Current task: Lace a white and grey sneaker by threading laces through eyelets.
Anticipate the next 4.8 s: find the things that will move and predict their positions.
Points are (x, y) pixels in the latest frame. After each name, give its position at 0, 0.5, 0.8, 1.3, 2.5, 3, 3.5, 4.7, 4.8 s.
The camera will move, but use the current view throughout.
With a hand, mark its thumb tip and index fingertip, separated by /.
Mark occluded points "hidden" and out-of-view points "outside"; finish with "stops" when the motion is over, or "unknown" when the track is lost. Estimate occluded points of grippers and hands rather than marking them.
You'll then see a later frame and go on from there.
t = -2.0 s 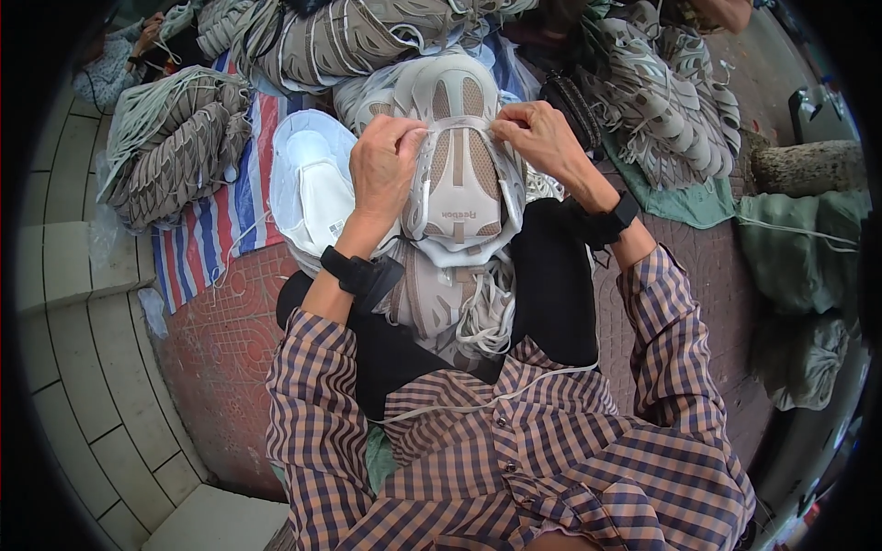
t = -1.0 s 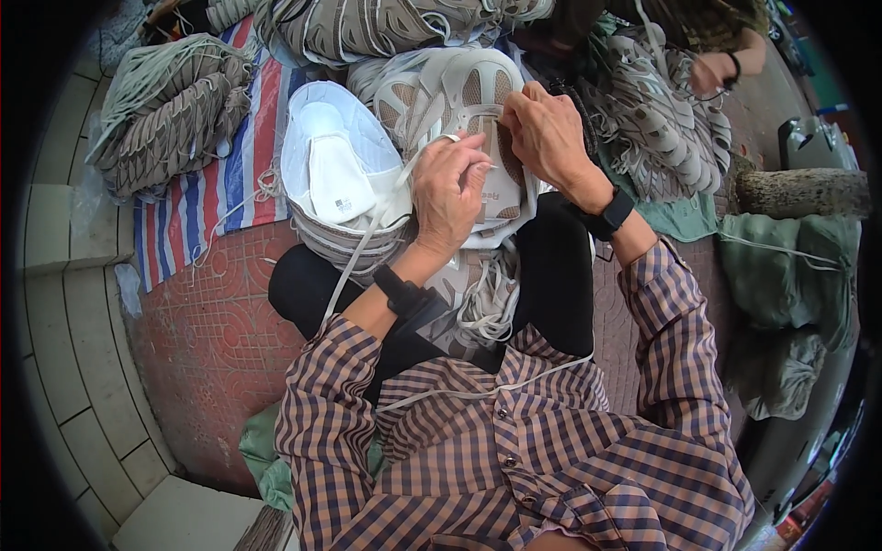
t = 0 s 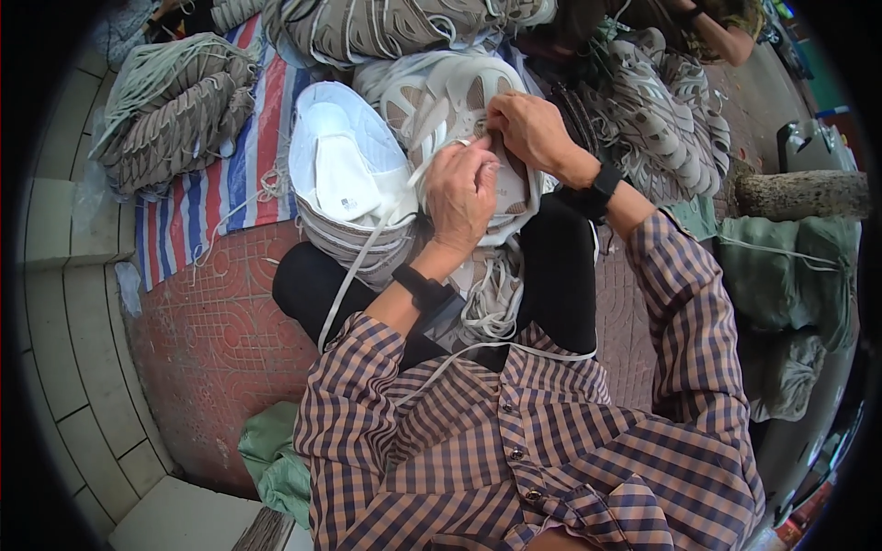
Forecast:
left hand: (491, 166)/(488, 160) (447, 178)/(453, 168) (472, 147)/(462, 147) (450, 114)/(443, 108) (144, 271)/(144, 258) (430, 121)/(423, 122) (442, 110)/(437, 112) (433, 146)/(442, 128) (431, 148)/(441, 128)
right hand: (493, 116)/(496, 114) (465, 92)/(467, 85) (484, 143)/(469, 141) (675, 175)/(668, 163) (518, 127)/(514, 125) (504, 123)/(503, 114) (502, 119)/(500, 113) (466, 168)/(469, 153) (457, 153)/(467, 153)

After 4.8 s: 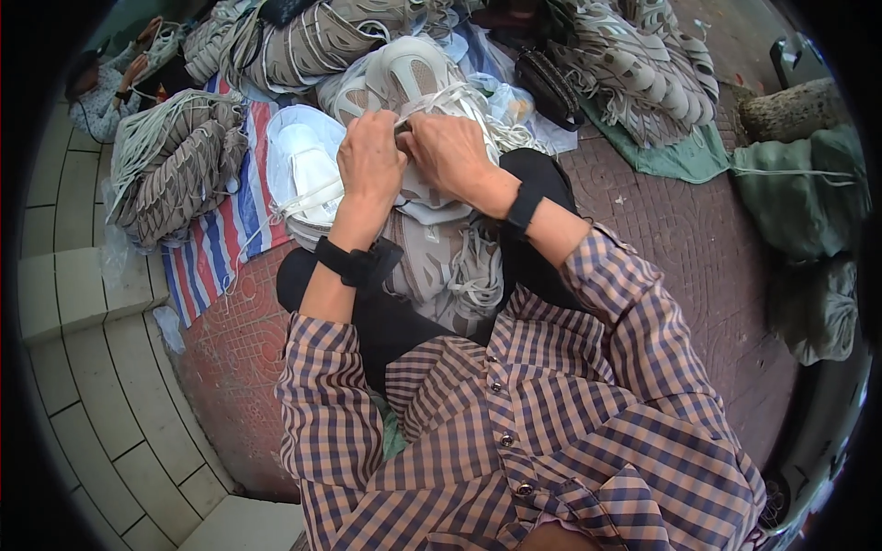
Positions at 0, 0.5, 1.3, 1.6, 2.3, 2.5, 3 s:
white and grey sneaker upper: (422, 118) (432, 125) (440, 125) (442, 115) (441, 127) (441, 127) (439, 120)
left hand: (388, 141)/(392, 121) (412, 127)/(408, 94) (453, 116)/(444, 117) (451, 135)/(438, 144) (451, 99)/(454, 105) (479, 249)/(477, 258) (422, 509)/(422, 512)
right hand: (411, 139)/(423, 137) (465, 137)/(460, 115) (476, 111)/(458, 97) (468, 118)/(449, 107) (458, 85)/(451, 85) (484, 76)/(477, 73) (460, 64)/(458, 59)

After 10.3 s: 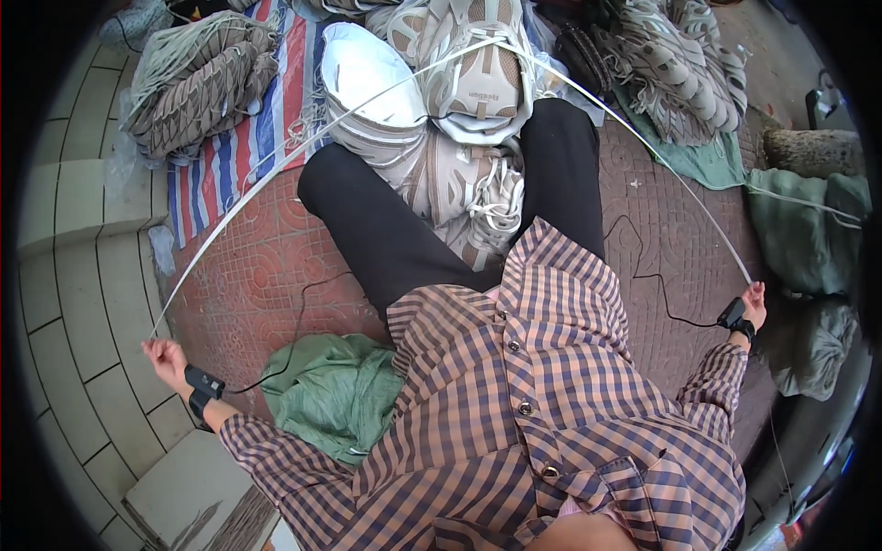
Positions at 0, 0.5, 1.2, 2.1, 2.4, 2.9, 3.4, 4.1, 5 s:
left hand: (147, 341)/(146, 335) (309, 119)/(315, 113) (449, 49)/(447, 46) (462, 71)/(456, 38) (448, 68)/(457, 49) (462, 59)/(475, 44) (498, 89)/(508, 82) (447, 47)/(453, 46) (504, 105)/(496, 103)
right hand: (747, 279)/(756, 265) (601, 95)/(591, 98) (519, 58)/(525, 52) (527, 76)/(524, 52) (534, 81)/(522, 59) (532, 79)/(522, 56) (532, 78)/(525, 54) (529, 78)/(524, 56) (539, 95)/(533, 73)

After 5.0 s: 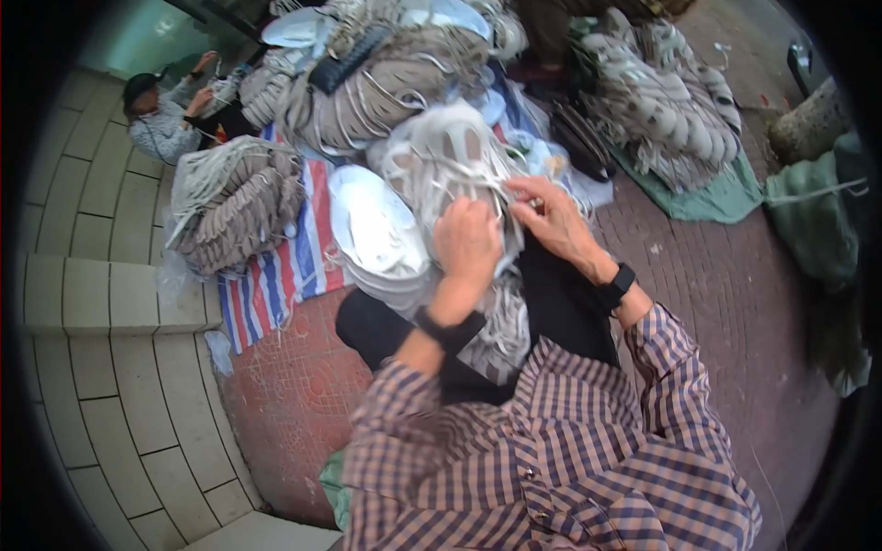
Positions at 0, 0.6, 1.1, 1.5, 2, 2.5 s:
white flat shoelace: (466, 176) (470, 174) (467, 171) (457, 170) (463, 171) (451, 200)
left hand: (490, 225)/(481, 225) (459, 207)/(463, 199) (484, 215)/(482, 201) (477, 219)/(486, 213) (441, 462)/(451, 475) outside
right hand: (520, 204)/(510, 183) (509, 214)/(499, 211) (494, 217)/(489, 206) (485, 161)/(486, 153) (487, 144)/(488, 134) (477, 147)/(479, 141)

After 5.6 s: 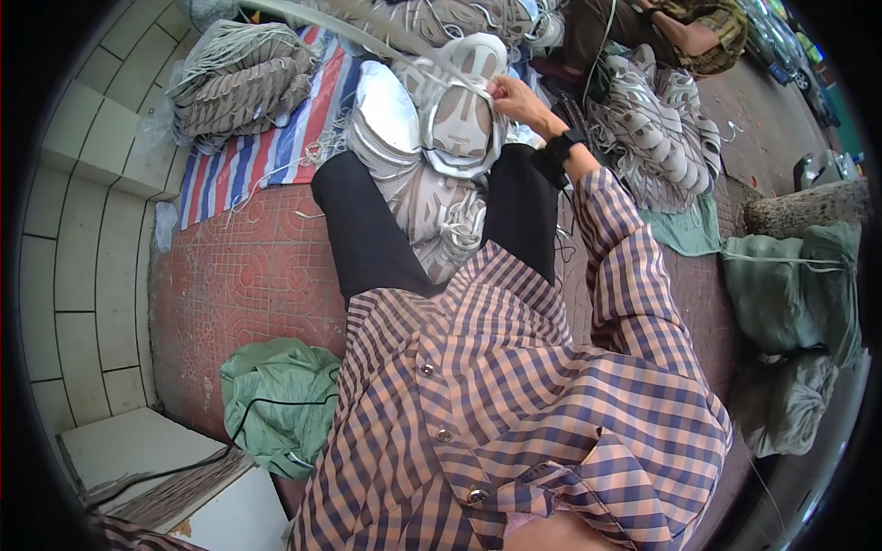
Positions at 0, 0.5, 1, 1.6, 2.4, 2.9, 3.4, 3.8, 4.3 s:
white flat shoelace: hidden hidden (476, 86) (481, 103) (480, 110) (484, 112) (478, 105) (490, 101) (478, 105)
right hand: (495, 104)/(492, 97) (511, 108)/(500, 104) (566, 192)/(550, 190) (506, 106)/(509, 102) (499, 126)/(509, 119) (541, 157)/(548, 159) (535, 140)/(533, 140) (675, 274)/(673, 256) (668, 281)/(665, 274)

